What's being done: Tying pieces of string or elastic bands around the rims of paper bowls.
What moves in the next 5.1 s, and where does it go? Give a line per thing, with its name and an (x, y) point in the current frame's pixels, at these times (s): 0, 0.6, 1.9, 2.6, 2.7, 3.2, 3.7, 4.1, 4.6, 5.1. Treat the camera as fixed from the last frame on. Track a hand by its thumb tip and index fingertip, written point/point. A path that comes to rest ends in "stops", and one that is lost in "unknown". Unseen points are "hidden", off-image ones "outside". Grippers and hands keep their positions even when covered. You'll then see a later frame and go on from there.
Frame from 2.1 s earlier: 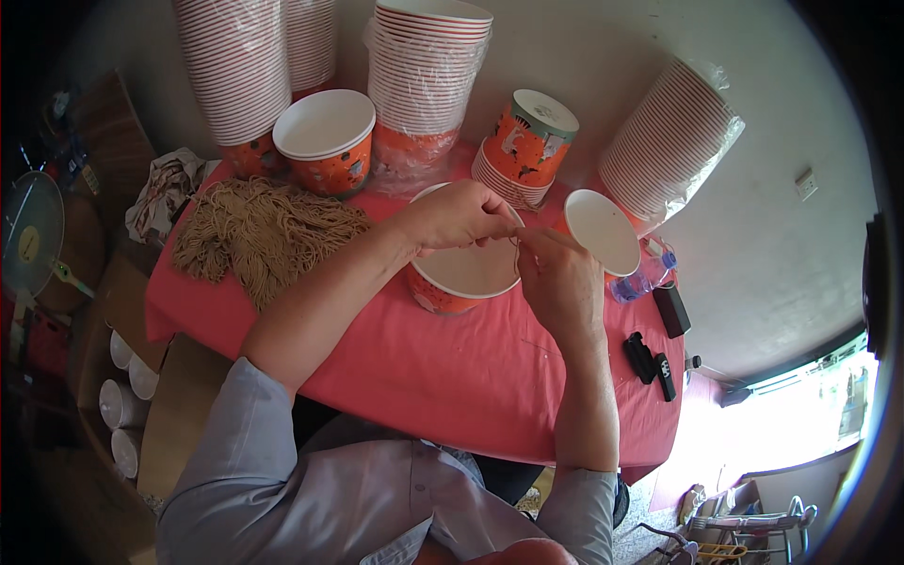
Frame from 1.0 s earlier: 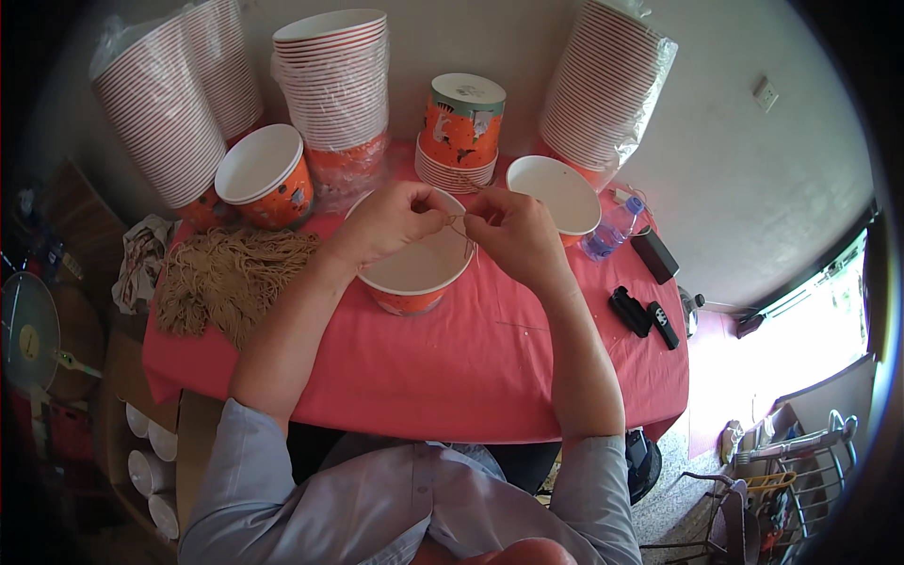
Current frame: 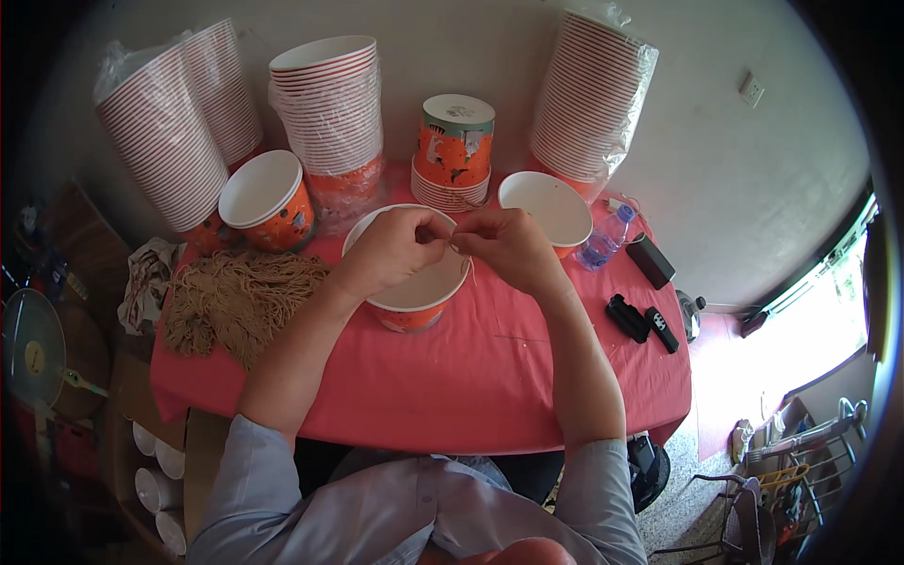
piece of tan string: (453, 244) (451, 238) (454, 230) (466, 224) (467, 223) (471, 216) (454, 230) (460, 223) (468, 222) (485, 222)
left hand: (444, 245)/(447, 237) (442, 232)/(443, 233) (446, 232)/(446, 227) (456, 237)/(460, 234) (457, 238)/(460, 234) (456, 235)/(459, 232) (446, 223)/(454, 231) (440, 217)/(450, 225) (437, 225)/(445, 231) (488, 241)/(489, 226)
right hand: (460, 242)/(459, 236) (460, 240)/(460, 234) (463, 230)/(460, 219) (479, 217)/(472, 200) (482, 217)/(473, 202) (494, 209)/(491, 197) (468, 233)/(460, 223) (503, 222)/(493, 210) (493, 221)/(493, 224) (496, 215)/(493, 214)

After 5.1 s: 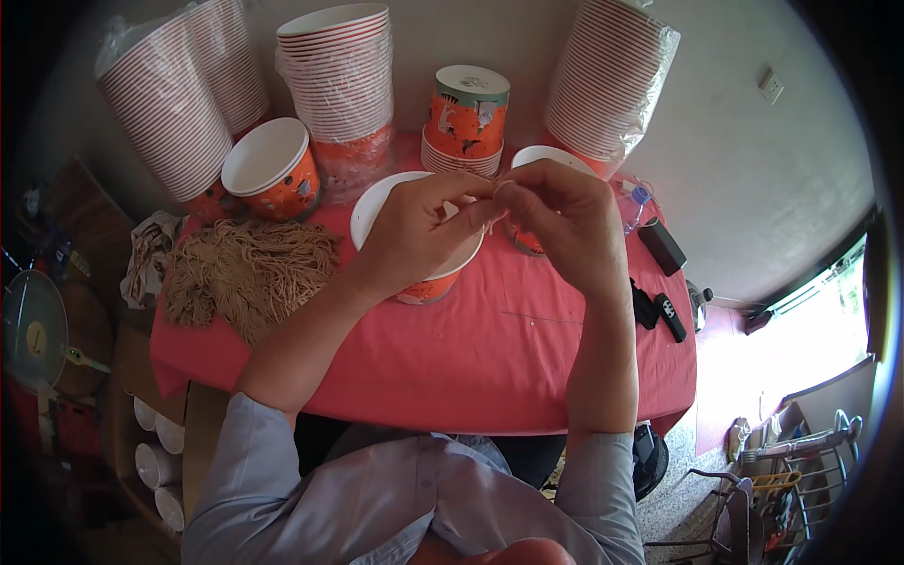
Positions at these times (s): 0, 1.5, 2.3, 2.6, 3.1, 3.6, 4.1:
piece of tan string: (499, 192) (495, 198) (477, 165) (458, 184) (444, 188) (444, 196) (406, 207)
left hand: (501, 212)/(503, 198) (488, 212)/(490, 210) (437, 178)/(436, 175) (433, 184)/(431, 178) (425, 182)/(429, 174) (356, 182)/(356, 183) (378, 217)/(386, 202)
right hand: (511, 185)/(508, 185) (643, 187)/(618, 145) (529, 184)/(525, 171) (475, 194)/(486, 142) (458, 191)/(455, 191) (451, 192)/(450, 200) (416, 196)/(421, 209)

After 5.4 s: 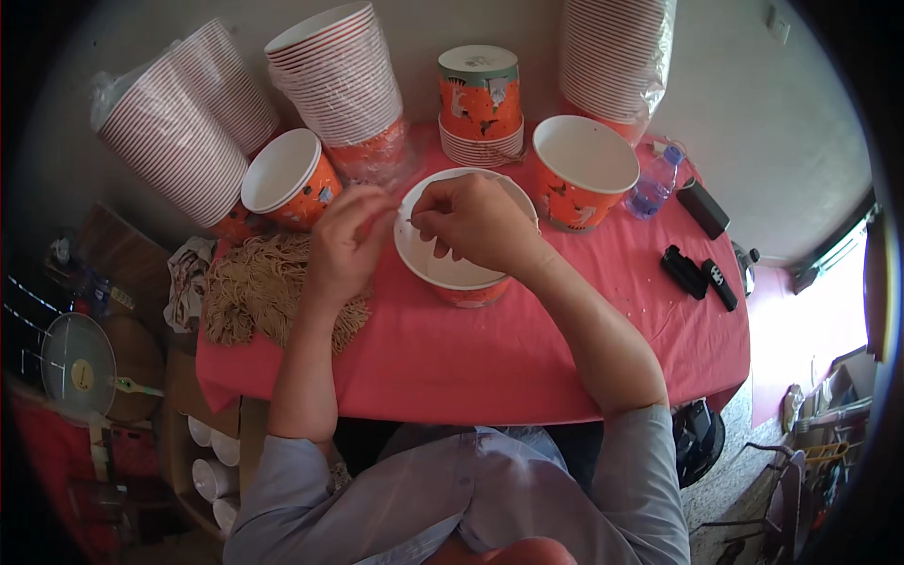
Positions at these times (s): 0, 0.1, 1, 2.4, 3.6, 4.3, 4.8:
piece of tan string: (411, 219) (412, 222) (404, 223) (375, 204) (415, 214) (432, 222) (422, 212)
left hand: (391, 216)/(393, 204) (378, 211)/(383, 204) (393, 221)/(405, 214) (336, 189)/(336, 192) (379, 189)/(387, 197) (407, 217)/(410, 222) (407, 218)/(412, 224)
right hand: (423, 222)/(423, 226) (423, 221)/(422, 225) (417, 222)/(424, 229) (413, 206)/(420, 205) (446, 200)/(431, 177) (440, 185)/(443, 168) (440, 210)/(441, 207)

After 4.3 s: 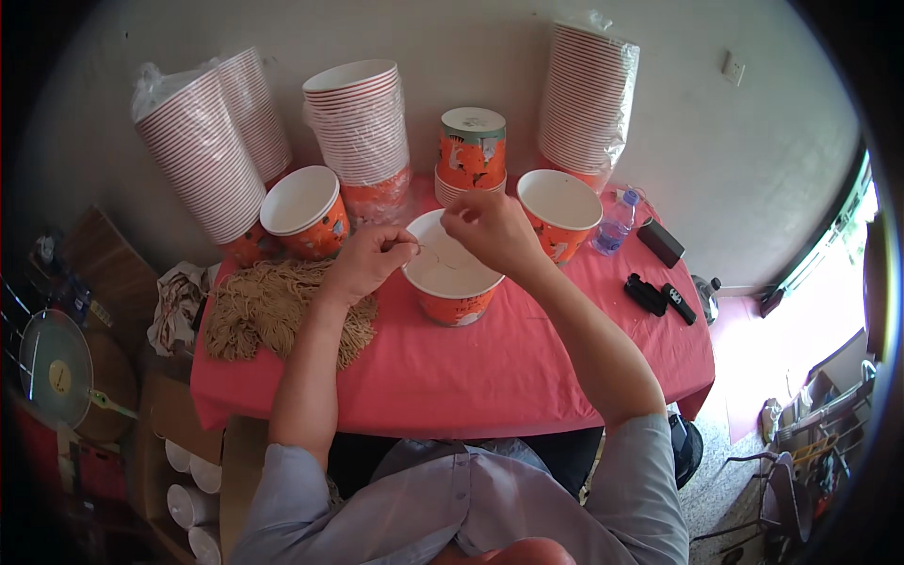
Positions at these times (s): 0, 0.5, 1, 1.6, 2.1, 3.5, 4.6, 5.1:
piece of tan string: (436, 251) (428, 243) (439, 251) (425, 243) (434, 225) (418, 237) (425, 249) (426, 252)
left hand: (415, 247)/(415, 253) (416, 247)/(418, 254) (415, 248)/(419, 251) (415, 248)/(420, 250) (415, 247)/(418, 250) (407, 230)/(417, 244) (412, 246)/(420, 258) (414, 246)/(423, 257)
right hand: (446, 220)/(447, 208) (444, 241)/(443, 240) (457, 217)/(456, 217) (438, 248)/(443, 242) (460, 211)/(463, 210) (430, 245)/(433, 240) (437, 244)/(435, 236) (437, 249)/(440, 239)

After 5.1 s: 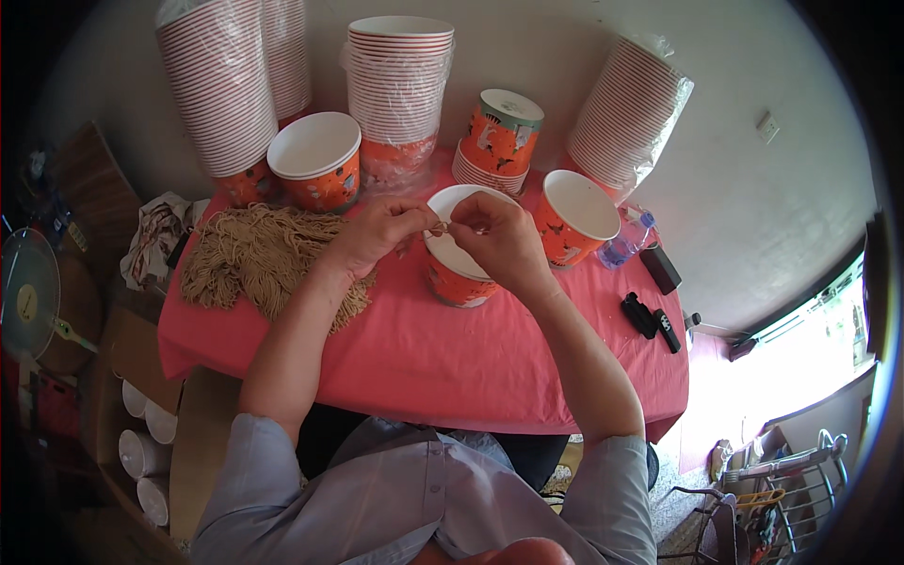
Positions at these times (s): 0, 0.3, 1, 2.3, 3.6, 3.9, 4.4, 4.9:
left hand: (431, 218)/(438, 232) (430, 217)/(436, 231) (432, 230)/(437, 242) (426, 217)/(435, 232) (433, 237)/(438, 248) (433, 234)/(439, 242) (432, 234)/(438, 237) (438, 224)/(436, 223)
right hand: (455, 226)/(459, 217) (449, 232)/(453, 227) (452, 230)/(451, 224) (451, 240)/(450, 233) (451, 235)/(451, 230) (450, 241)/(446, 235) (453, 239)/(452, 231) (459, 239)/(455, 231)

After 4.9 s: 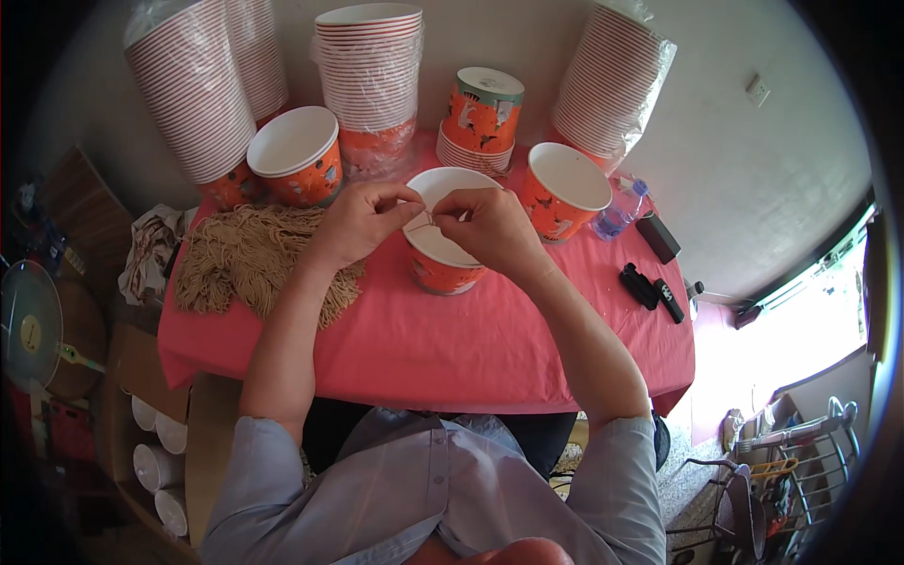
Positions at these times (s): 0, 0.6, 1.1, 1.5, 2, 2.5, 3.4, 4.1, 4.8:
orange paper bowl with white interior: (449, 236) (446, 234) (446, 231) (444, 233) (444, 233) (444, 233) (444, 233) (438, 230) (441, 211)
piece of tan string: (427, 218) (423, 214) (425, 210) (420, 193) (435, 193) (460, 174) (424, 218) (415, 163) (446, 197)
left hand: (421, 207)/(420, 206) (417, 197)/(419, 195) (414, 192)/(416, 188) (384, 176)/(389, 174) (425, 203)/(424, 194) (400, 188)/(398, 185) (397, 186)/(404, 184) (400, 193)/(409, 198) (406, 200)/(416, 203)
right hand: (445, 221)/(440, 212) (442, 224)/(436, 217) (446, 223)/(446, 225) (458, 198)/(449, 191) (450, 191)/(440, 187) (526, 168)/(529, 159) (422, 194)/(422, 185) (423, 156)/(432, 171) (485, 193)/(488, 203)

